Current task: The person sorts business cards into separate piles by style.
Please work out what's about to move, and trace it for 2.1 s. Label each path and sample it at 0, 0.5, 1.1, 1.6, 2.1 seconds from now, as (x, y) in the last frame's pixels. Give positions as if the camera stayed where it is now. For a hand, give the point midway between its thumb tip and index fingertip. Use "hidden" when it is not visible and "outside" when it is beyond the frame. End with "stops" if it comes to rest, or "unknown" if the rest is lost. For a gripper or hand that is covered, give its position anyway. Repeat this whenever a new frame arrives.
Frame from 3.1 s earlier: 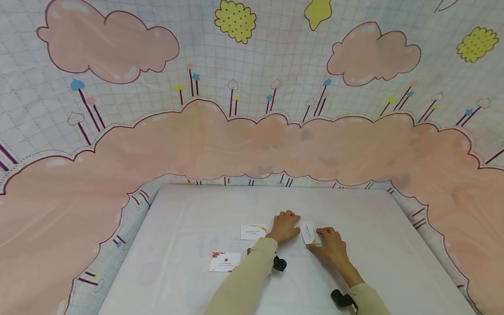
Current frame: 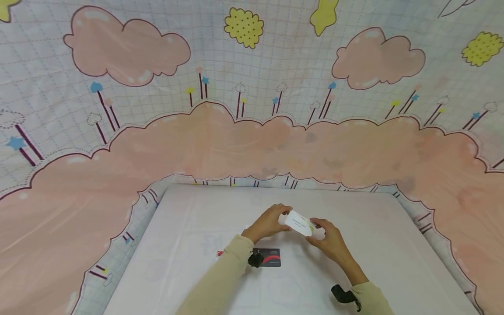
white business card with yellow-green corner: (299, 223) (292, 222) (281, 223) (271, 225) (264, 227)
left hand: (286, 218) (277, 219) (264, 221) (254, 224) (247, 227)
right hand: (302, 228) (297, 226) (285, 226) (277, 227) (269, 228)

